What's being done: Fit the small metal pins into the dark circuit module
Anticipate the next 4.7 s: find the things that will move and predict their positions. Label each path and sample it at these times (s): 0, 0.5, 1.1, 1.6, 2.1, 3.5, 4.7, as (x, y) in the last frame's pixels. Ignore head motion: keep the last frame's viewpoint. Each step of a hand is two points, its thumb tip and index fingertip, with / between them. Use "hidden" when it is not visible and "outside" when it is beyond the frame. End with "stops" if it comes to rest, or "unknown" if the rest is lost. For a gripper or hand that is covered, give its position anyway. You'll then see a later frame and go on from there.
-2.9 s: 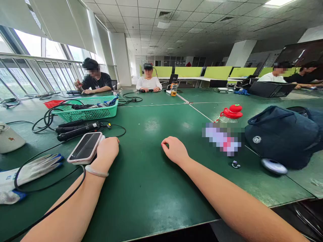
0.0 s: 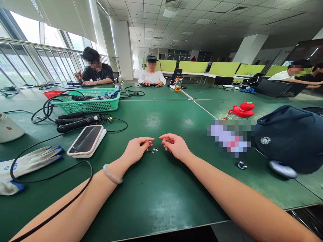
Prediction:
dark circuit module: (150, 145) (154, 144) (157, 146) (155, 147) (149, 144) (151, 145) (153, 147)
left hand: (150, 142)/(154, 140) (155, 148)/(157, 139) (157, 150)/(161, 143) (155, 150)/(159, 141) (152, 147)/(153, 144) (152, 148)/(152, 143) (156, 151)/(154, 146)
right hand: (162, 143)/(160, 139) (160, 148)/(158, 141) (160, 149)/(156, 138) (159, 147)/(156, 135) (157, 149)/(157, 150) (158, 148)/(158, 146) (159, 144)/(158, 147)

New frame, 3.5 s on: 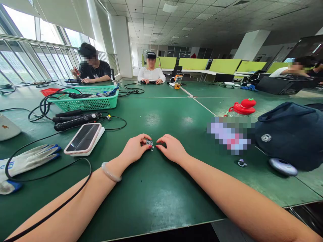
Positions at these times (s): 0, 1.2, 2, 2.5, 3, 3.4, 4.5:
left hand: (151, 146)/(151, 141) (155, 149)/(153, 144) (157, 149)/(153, 145) (155, 146)/(151, 143) (155, 148)/(152, 143) (156, 151)/(153, 146) (152, 144)/(148, 140)
right hand: (157, 146)/(157, 144) (158, 142)/(157, 145) (156, 145)/(155, 147) (158, 143)/(152, 141) (157, 143)/(153, 143) (157, 145)/(156, 147) (153, 153)/(152, 150)

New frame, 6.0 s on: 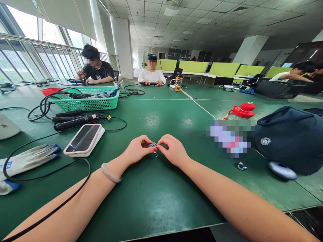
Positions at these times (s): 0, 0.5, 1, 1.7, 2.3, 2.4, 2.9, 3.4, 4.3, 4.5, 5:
small metal pin: (156, 156) (156, 156) (158, 154) (159, 152) (159, 145) (158, 145) (156, 147) hidden hidden hidden hidden
left hand: (157, 150)/(150, 146) (154, 142)/(149, 142) (154, 144)/(149, 143) (155, 147)/(151, 145) (156, 152)/(152, 145) (156, 153)/(152, 146) (157, 153)/(154, 147) (156, 146)/(157, 142) (116, 137)/(119, 135) (117, 137)/(118, 135) (125, 134)/(128, 133)
right hand: (157, 146)/(157, 147) (155, 148)/(154, 143) (155, 153)/(153, 155) (161, 150)/(160, 153) (163, 144)/(162, 147) (162, 143)/(161, 146) (157, 146)/(156, 148) (154, 149)/(157, 148) (166, 140)/(164, 142) (165, 141)/(163, 143) (156, 151)/(158, 155)

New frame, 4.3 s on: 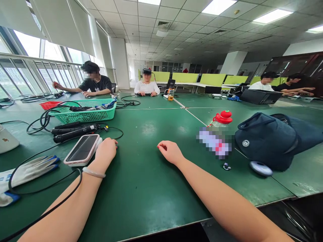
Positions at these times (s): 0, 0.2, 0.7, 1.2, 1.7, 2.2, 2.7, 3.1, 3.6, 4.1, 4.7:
left hand: (115, 146)/(117, 144) (115, 146)/(116, 143) (123, 143)/(125, 141) (147, 151)/(151, 150) (147, 153)/(149, 155) (148, 154)/(148, 159) (144, 153)/(148, 153) (146, 151)/(148, 150) (149, 154)/(153, 144) (150, 155)/(153, 139) (151, 158)/(155, 142)
right hand: (159, 146)/(158, 149) (159, 147)/(157, 150) (151, 157)/(153, 161) (148, 166)/(148, 154) (148, 161)/(147, 161) (149, 158)/(150, 158) (152, 153)/(150, 154) (154, 150)/(149, 149) (150, 150)/(149, 153) (149, 149)/(150, 153) (148, 153)/(149, 156)

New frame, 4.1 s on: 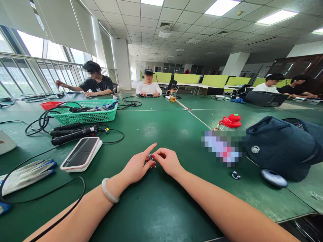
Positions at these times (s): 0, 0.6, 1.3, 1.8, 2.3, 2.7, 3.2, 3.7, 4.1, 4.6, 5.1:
left hand: (153, 161)/(156, 144) (154, 165)/(159, 147) (148, 156)/(152, 150) (151, 159)/(156, 153) (150, 159)/(156, 154) (150, 159)/(156, 154) (150, 159)/(155, 154) (149, 158)/(154, 153) (149, 158)/(153, 155) (149, 159)/(154, 155) (153, 163)/(155, 158)
right hand: (152, 155)/(153, 158) (151, 159)/(152, 162) (151, 170)/(149, 163) (153, 167)/(154, 168) (154, 165)/(154, 167) (154, 164)/(155, 166) (154, 165)/(155, 167) (155, 161)/(151, 162) (155, 162)/(153, 163) (155, 162)/(153, 164) (154, 159)/(154, 162)

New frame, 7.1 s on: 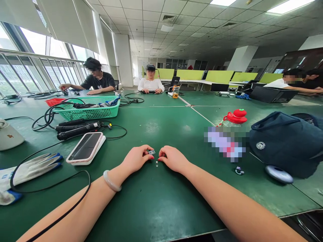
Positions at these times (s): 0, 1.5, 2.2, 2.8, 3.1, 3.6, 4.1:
left hand: (153, 156)/(153, 152) (156, 163)/(157, 158) (149, 150)/(151, 146) (150, 150)/(151, 147) (153, 155)/(154, 151) (155, 156)/(154, 153) (155, 159)/(154, 154)
right hand: (158, 159)/(160, 159) (154, 158)/(157, 156) (152, 164)/(149, 158) (151, 161)/(151, 163) (156, 151)/(154, 152) (155, 153)/(153, 151) (157, 156)/(155, 157)

